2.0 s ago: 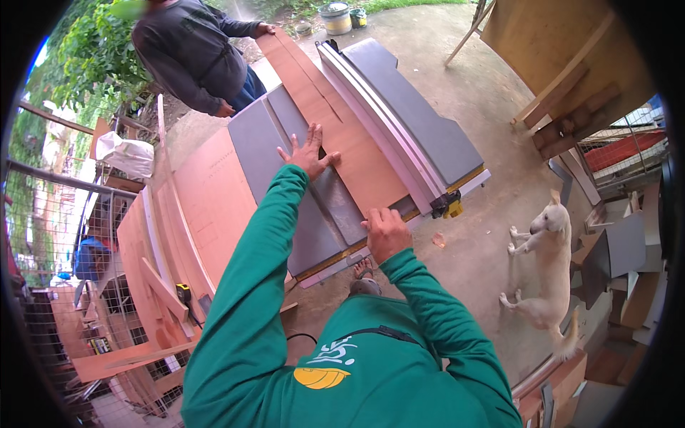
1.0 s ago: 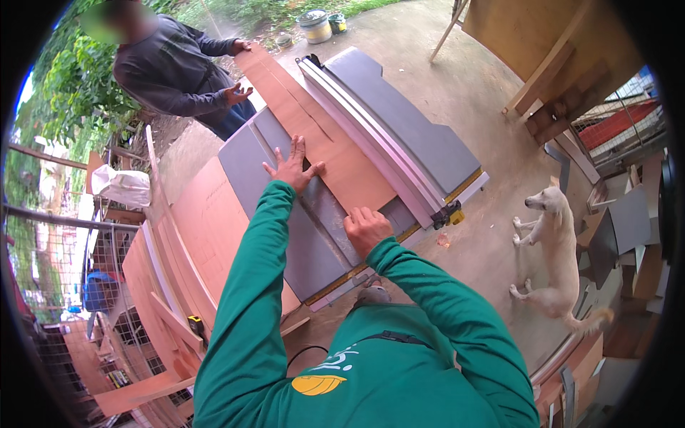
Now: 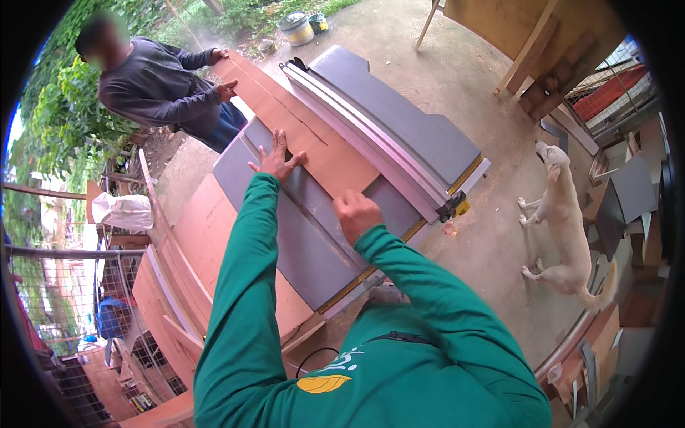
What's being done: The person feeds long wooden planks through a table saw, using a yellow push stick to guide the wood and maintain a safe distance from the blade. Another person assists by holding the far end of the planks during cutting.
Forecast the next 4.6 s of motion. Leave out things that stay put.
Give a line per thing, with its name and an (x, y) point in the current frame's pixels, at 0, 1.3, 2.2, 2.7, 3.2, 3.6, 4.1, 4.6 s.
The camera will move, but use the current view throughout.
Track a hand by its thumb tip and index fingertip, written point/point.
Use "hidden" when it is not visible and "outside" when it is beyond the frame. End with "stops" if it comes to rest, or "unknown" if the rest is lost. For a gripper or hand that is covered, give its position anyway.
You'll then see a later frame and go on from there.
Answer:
long reddish plywood plank: (301, 131) (293, 129) (284, 117) (279, 115) (274, 106) (263, 104) (238, 125) (309, 217)
right hand: (336, 211)/(346, 211) (330, 206)/(328, 217) (315, 192)/(321, 195) (312, 183)/(317, 185) (300, 174)/(306, 176) (297, 186)/(304, 190) (310, 214)/(319, 210) (408, 292)/(402, 296)

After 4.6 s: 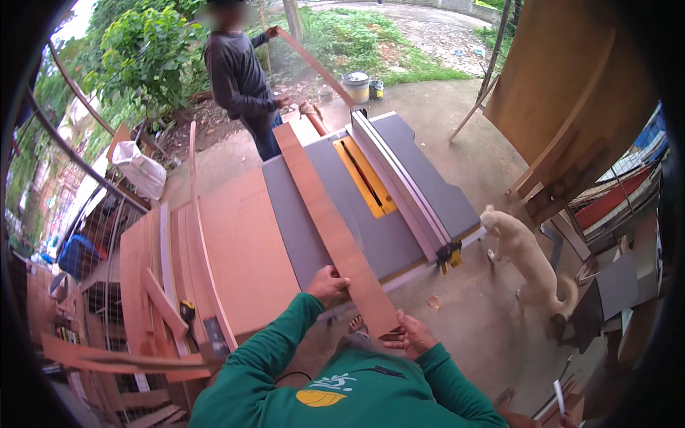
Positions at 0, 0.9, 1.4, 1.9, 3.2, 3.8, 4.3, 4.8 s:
long reddish plywood plank: (334, 230) (438, 329) (440, 322) (435, 312) (431, 303) (429, 297) (421, 285) (417, 280)
left hand: (348, 279)/(345, 275) (425, 315)/(408, 289) (418, 301)/(394, 262) (412, 287)/(387, 251) (403, 269)/(378, 235) (397, 257)/(372, 224) (389, 244)/(355, 212) (383, 234)/(345, 205)
right hand: (397, 315)/(387, 323) (485, 421)/(483, 421) (496, 409)/(488, 405) (495, 405)/(487, 402) (491, 394)/(481, 390) (486, 385)/(477, 381) (478, 373)/(472, 371) (472, 366)/(472, 368)

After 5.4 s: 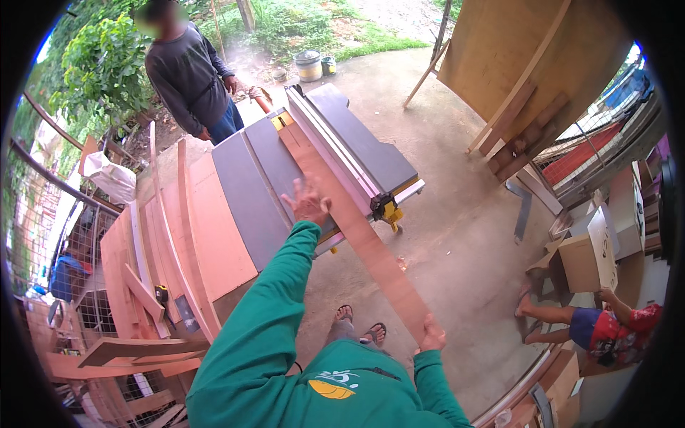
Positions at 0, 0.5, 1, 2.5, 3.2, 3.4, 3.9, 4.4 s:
long reddish plywood plank: (358, 233) (356, 231) (355, 226) (345, 211) (342, 212) (340, 210) (335, 204) (327, 190)
right hand: (427, 316)/(431, 319) (429, 317)/(433, 321) (427, 314)/(431, 318) (412, 289)/(416, 296) (412, 292)/(409, 287) (411, 290)/(410, 285) (405, 281)/(402, 278) (396, 269)/(394, 270)

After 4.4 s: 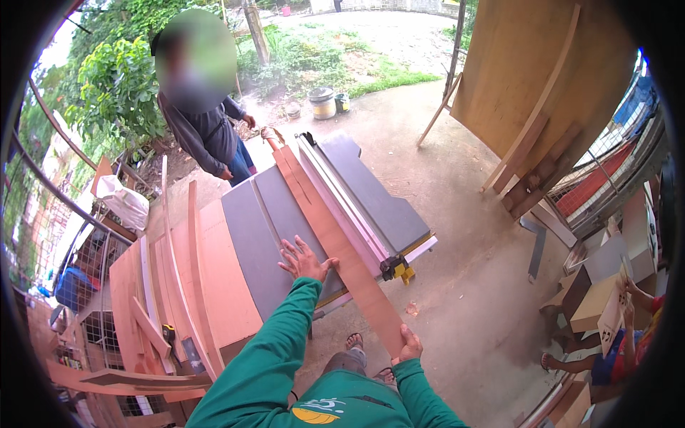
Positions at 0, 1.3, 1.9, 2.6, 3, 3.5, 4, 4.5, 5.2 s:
long reddish plywood plank: (337, 246) (330, 230) (334, 236) (333, 233) (333, 234) (329, 232) (329, 232) (322, 221) (318, 214)
yellow push stick: hidden hidden (397, 263) (404, 270) (415, 308) (425, 370) (404, 341) (405, 338) (402, 328)
left hand: (336, 260)/(299, 235) (357, 290)/(337, 252) (342, 297)/(325, 242) (347, 295)/(324, 241) (350, 298)/(327, 243) (354, 286)/(330, 243) (356, 282)/(335, 243) unknown
right hand: (405, 326)/(403, 325) (377, 287)/(377, 290) (391, 274)/(410, 271) (410, 294)/(411, 292) (435, 346)/(438, 343) (445, 416)/(447, 410) (427, 387)/(433, 379) (426, 385)/(432, 379) (426, 374)/(432, 373)

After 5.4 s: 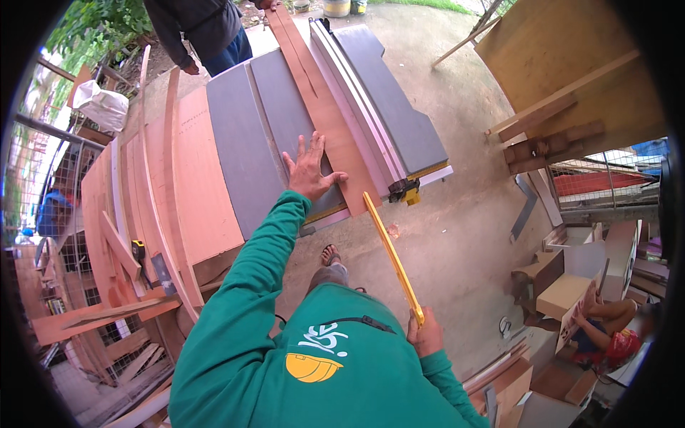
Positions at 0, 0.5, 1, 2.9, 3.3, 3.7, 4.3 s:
long reddish plywood plank: (322, 107) (318, 100) (319, 97) (294, 65) (289, 49) (284, 45) (273, 31)
yellow push stick: (393, 257) (391, 244) (394, 239) (375, 180) (369, 160) (364, 147) (345, 119)
left hand: (346, 180)/(322, 137) (343, 167)/(315, 127) (341, 162)/(315, 122) (324, 150)/(298, 130) (317, 133)/(294, 116) (307, 141)/(288, 121) (279, 207)/(265, 183)
right hand: (410, 314)/(416, 314) (410, 300)/(416, 301) (410, 296)/(417, 297) (397, 229)/(408, 240) (391, 207)/(400, 219) (385, 190)/(395, 199) (362, 155)/(372, 169)

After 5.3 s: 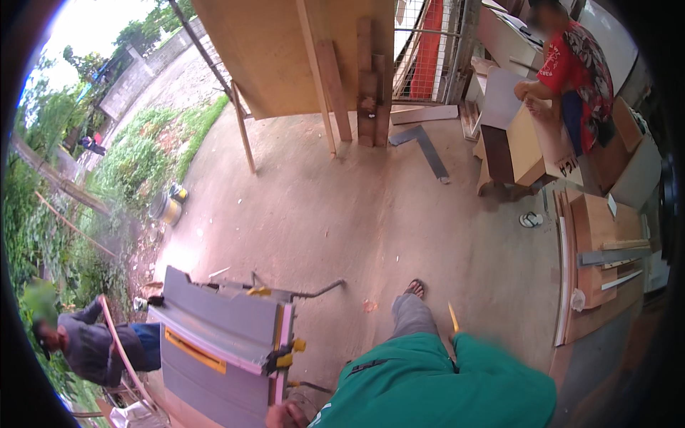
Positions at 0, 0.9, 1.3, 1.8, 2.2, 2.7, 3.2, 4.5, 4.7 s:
yellow push stick: (454, 319) (455, 208) (454, 221) (444, 171) (422, 153) (439, 209) (421, 319) (445, 357) (435, 351)
dark brown weathered plank: (367, 107) (366, 104) (341, 108) (346, 168) (411, 205) (384, 227) (300, 300) (332, 344) (326, 343)
left hand: (277, 402)/(277, 398) (376, 89)/(374, 77) (368, 86)/(369, 81) (362, 126)/(352, 122) (420, 168)/(413, 162) (476, 339)/(454, 323) (345, 413)/(329, 396) (261, 382)/(243, 382) (253, 379)/(237, 379)
right hand: (445, 331)/(451, 330) (451, 226)/(458, 233) (440, 226)/(443, 240) (450, 191)/(453, 202) (429, 155)/(431, 176) (458, 291)/(457, 274) (459, 378)/(466, 359) (419, 384)/(432, 378) (412, 380)/(427, 373)

